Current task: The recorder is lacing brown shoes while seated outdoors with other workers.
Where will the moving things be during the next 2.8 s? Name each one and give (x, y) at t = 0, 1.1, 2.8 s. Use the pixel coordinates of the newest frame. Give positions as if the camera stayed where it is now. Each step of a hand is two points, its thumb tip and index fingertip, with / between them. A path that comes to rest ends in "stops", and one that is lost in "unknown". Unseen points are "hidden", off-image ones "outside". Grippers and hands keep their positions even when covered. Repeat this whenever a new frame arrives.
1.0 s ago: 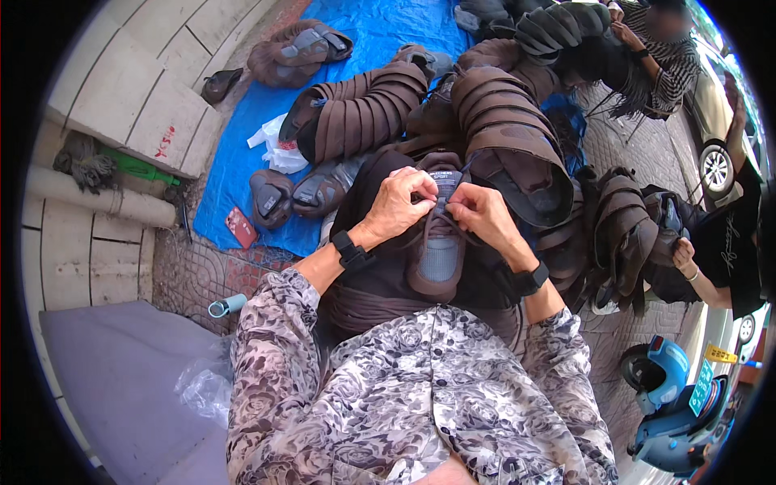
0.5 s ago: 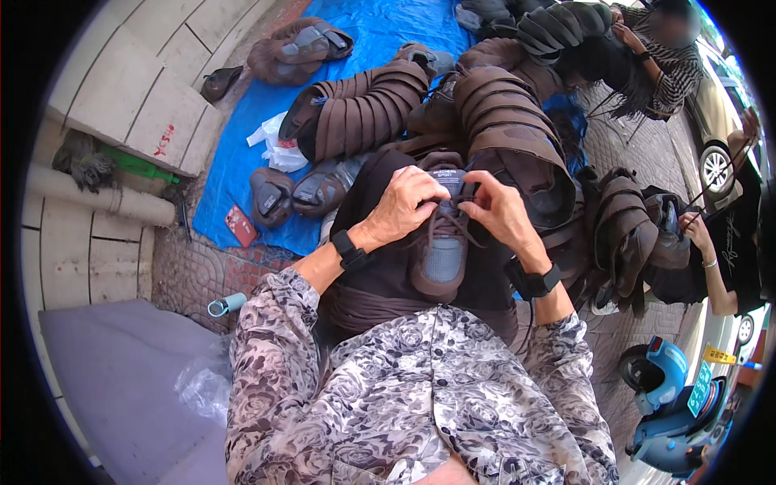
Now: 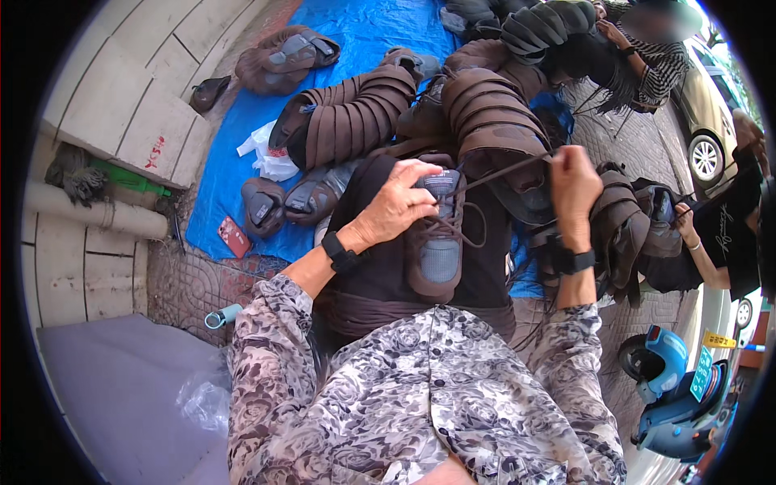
brown shoelace: (467, 204) (454, 211) (437, 212)
left hand: (429, 211)/(433, 205) (402, 177)/(411, 195) (418, 196)/(417, 190)
right hand: (559, 152)/(562, 154) (499, 211)/(501, 204) (466, 198)/(462, 183)

